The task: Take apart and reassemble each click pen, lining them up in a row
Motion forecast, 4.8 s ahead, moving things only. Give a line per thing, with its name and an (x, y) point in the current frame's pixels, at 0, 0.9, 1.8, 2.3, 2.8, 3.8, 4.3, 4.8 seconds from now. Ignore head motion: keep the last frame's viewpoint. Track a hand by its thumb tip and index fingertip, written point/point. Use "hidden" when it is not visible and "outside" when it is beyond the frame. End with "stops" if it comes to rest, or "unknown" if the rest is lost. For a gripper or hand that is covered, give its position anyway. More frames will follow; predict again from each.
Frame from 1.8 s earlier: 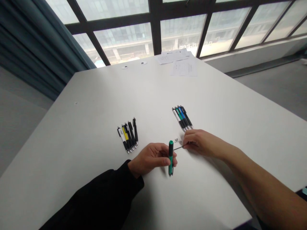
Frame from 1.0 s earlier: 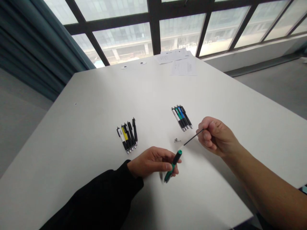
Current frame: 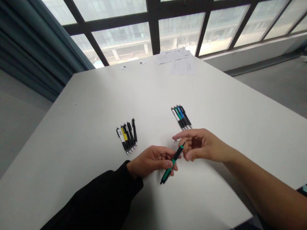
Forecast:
silver pen tip cone: (175, 140) (175, 140) (175, 140) (175, 140) (175, 140) (188, 137) (186, 142) (186, 144)
small metal pen spring: (178, 141) (178, 141) (183, 141) (189, 140) (187, 143) hidden hidden hidden
right hand: (186, 160)/(175, 141) (186, 146)/(186, 147) (182, 138)/(183, 139) (193, 141)/(191, 138) (190, 144)/(188, 145) (190, 140)/(188, 132) (186, 148)/(181, 143) (180, 148)/(188, 152)

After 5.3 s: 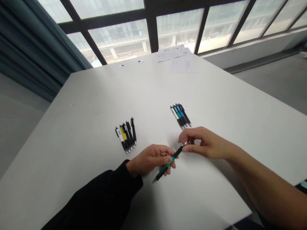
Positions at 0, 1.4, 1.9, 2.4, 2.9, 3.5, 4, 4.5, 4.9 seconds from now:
green click pen barrel with black grip: (169, 163) (160, 137) (182, 155) (182, 153) (181, 154) (160, 135) (160, 129) (174, 119) (174, 119)
silver pen tip cone: (185, 144) (145, 125) (180, 185) (182, 179) (182, 180) (170, 149) hidden hidden hidden
left hand: (174, 160)/(176, 161) (162, 141)/(161, 136) (184, 168)/(184, 165) (187, 167)/(184, 163) (186, 168)/(184, 165) (170, 140)/(166, 140) (167, 136)/(166, 141) (164, 150)/(162, 151) (140, 135)/(132, 134)
right hand: (182, 150)/(184, 149) (175, 153)/(176, 147) (182, 124)/(180, 134) (180, 125)/(180, 149) (177, 128)/(179, 150) (171, 155)/(180, 156) (172, 144)/(177, 147) (181, 131)/(186, 135) (181, 132)/(186, 136)

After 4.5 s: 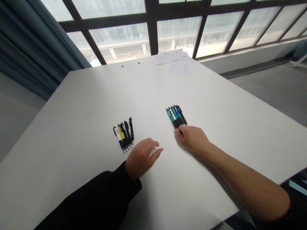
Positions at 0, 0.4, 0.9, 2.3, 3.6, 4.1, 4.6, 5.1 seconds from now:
black click pen barrel: (132, 130) (132, 130) (152, 132) (157, 129) (158, 132) (165, 152) (145, 158) (144, 154)
silver pen tip cone: hidden hidden hidden hidden hidden (182, 169) (167, 151) (164, 149)
left hand: (161, 149)/(159, 149) (138, 134)/(130, 133) (148, 137)/(146, 138) (145, 133)/(143, 132) (143, 132)/(146, 143) (176, 163)/(175, 160) (164, 150)/(159, 160) (161, 146)/(155, 159)
right hand: (177, 131)/(182, 135) (177, 131)/(182, 136) (175, 131)/(176, 125) (177, 128)/(178, 128) (178, 123)/(179, 133) (175, 131)/(174, 143) (166, 146)/(174, 162) (167, 147)/(169, 159)

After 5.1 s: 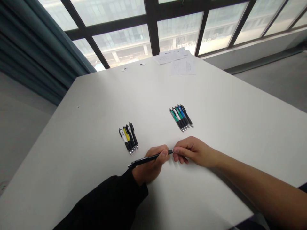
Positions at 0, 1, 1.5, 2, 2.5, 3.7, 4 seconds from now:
black click pen barrel: (150, 158) (153, 158) (153, 158) (150, 153) (147, 150) (145, 147) (143, 146)
silver pen tip cone: (171, 151) (173, 148) (174, 148) (181, 138) (179, 142) stops
left hand: (167, 149)/(162, 162) (169, 150)/(169, 161) (169, 151)/(172, 160) (163, 144)/(170, 155) (164, 144)/(169, 146) (161, 141)/(167, 144) (159, 141)/(164, 143)
right hand: (173, 150)/(176, 161) (173, 146)/(177, 152) (174, 149)/(174, 147) (179, 142)/(179, 141) (177, 146)/(177, 144) (182, 140)/(186, 142) (183, 145)/(184, 146)

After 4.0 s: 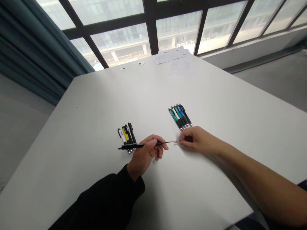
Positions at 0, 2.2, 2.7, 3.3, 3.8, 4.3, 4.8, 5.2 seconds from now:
black click pen barrel: (141, 146) (153, 163) (176, 151) (176, 150) (177, 154) (177, 154) (184, 158) (176, 156)
thin black ink refill: (167, 142) hidden (177, 144) (177, 144) (177, 144) (177, 144) (176, 139) (187, 127)
left hand: (158, 140)/(163, 143) (170, 166)/(171, 145) (171, 157)/(172, 152) (171, 157)/(167, 151) (147, 134)/(147, 148) (154, 139)/(152, 150) (175, 162)/(174, 158) (179, 169)/(175, 164)
right hand: (182, 144)/(183, 146) (174, 155)/(175, 156) (190, 152)/(192, 151) (189, 151)/(192, 149) (189, 138)/(199, 140) (189, 138)/(193, 140) (187, 142)/(188, 143) (188, 128)/(190, 131)

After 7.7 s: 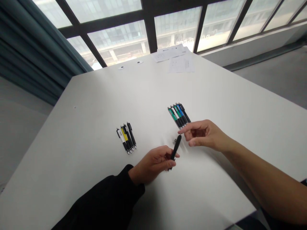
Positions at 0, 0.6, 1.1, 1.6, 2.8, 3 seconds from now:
black click pen barrel: (175, 152) (176, 155) stops
silver pen tip cone: (174, 141) (174, 141) (174, 141) (174, 141) (188, 135) (187, 135)
left hand: (177, 164)/(179, 159) (176, 167)/(180, 162) (177, 167)/(181, 164) stops
right hand: (186, 145)/(180, 137) (187, 136)/(189, 136) (189, 135)/(188, 135) (187, 144)/(181, 138) (190, 138)/(187, 129) (190, 138)/(187, 129)

